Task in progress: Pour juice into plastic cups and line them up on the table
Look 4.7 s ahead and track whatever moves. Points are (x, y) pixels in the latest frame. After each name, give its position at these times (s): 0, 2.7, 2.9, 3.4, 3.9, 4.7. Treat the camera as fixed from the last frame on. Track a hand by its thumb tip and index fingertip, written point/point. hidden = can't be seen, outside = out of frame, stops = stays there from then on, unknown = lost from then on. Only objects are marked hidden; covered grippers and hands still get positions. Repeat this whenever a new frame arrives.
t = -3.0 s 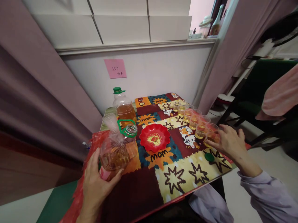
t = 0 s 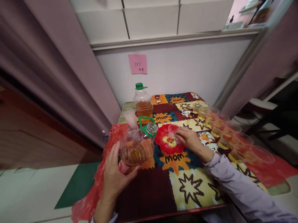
open juice bottle with pink label: (137, 146) (134, 153) (134, 153) (136, 153) (138, 151) (139, 150)
left hand: (136, 162)/(118, 143) (108, 162)/(110, 156) (101, 162)/(110, 158) (105, 162)/(111, 157) (110, 159)/(114, 155) (112, 155)/(115, 154)

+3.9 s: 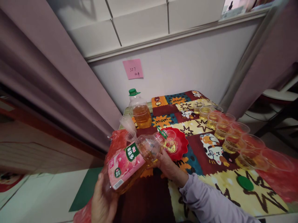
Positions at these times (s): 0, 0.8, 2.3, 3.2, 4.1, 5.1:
open juice bottle with pink label: (134, 160) (134, 159) (136, 155) stops
left hand: (105, 170)/(111, 165) (106, 167)/(112, 164) (109, 159)/(115, 157) stops
right hand: (154, 154)/(151, 141) (156, 151)/(151, 141) (159, 148)/(152, 139) stops

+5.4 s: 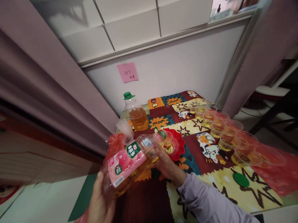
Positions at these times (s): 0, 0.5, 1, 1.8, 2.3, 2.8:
open juice bottle with pink label: (133, 160) (133, 160) (133, 159) (133, 163) (136, 165) (123, 167)
left hand: (105, 166)/(112, 163) (105, 166)/(113, 163) (105, 166)/(113, 162) (104, 175)/(111, 167) (109, 179)/(119, 171) unknown
right hand: (155, 150)/(149, 141) (155, 150)/(149, 141) (155, 150)/(149, 141) (151, 157)/(151, 140) (145, 169)/(148, 142) (121, 195)/(132, 149)

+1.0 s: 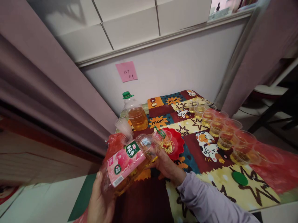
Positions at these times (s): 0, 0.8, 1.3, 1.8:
open juice bottle with pink label: (132, 159) (132, 163) (135, 165) (122, 167)
left hand: (104, 166)/(112, 162) (103, 175)/(110, 167) (109, 179)/(119, 171) unknown
right hand: (154, 149)/(148, 141) (150, 157)/(150, 139) (144, 168)/(147, 141) (120, 195)/(131, 149)

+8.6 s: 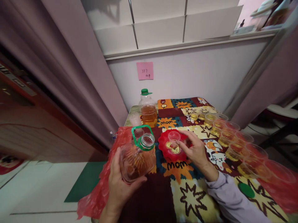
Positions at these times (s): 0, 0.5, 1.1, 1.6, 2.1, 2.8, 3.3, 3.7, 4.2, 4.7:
open juice bottle with pink label: (138, 160) (145, 154) (142, 156) (144, 155) (143, 155) (140, 156) (139, 155) (140, 154) (141, 154) (142, 152)
left hand: (144, 174)/(118, 150) (151, 167)/(126, 144) (118, 164)/(118, 159) (123, 165)/(123, 160) (116, 163)/(121, 158) (117, 162)/(117, 157) (115, 160)/(115, 155) (116, 157)/(119, 154) (117, 157)/(119, 153) (122, 154)/(122, 151)
right hand: (177, 141)/(176, 133) (150, 176)/(151, 139) (154, 164)/(154, 138) (162, 153)/(160, 135) (163, 149)/(162, 134) (161, 151)/(158, 135) (160, 150)/(156, 138) (161, 149)/(157, 137) stops

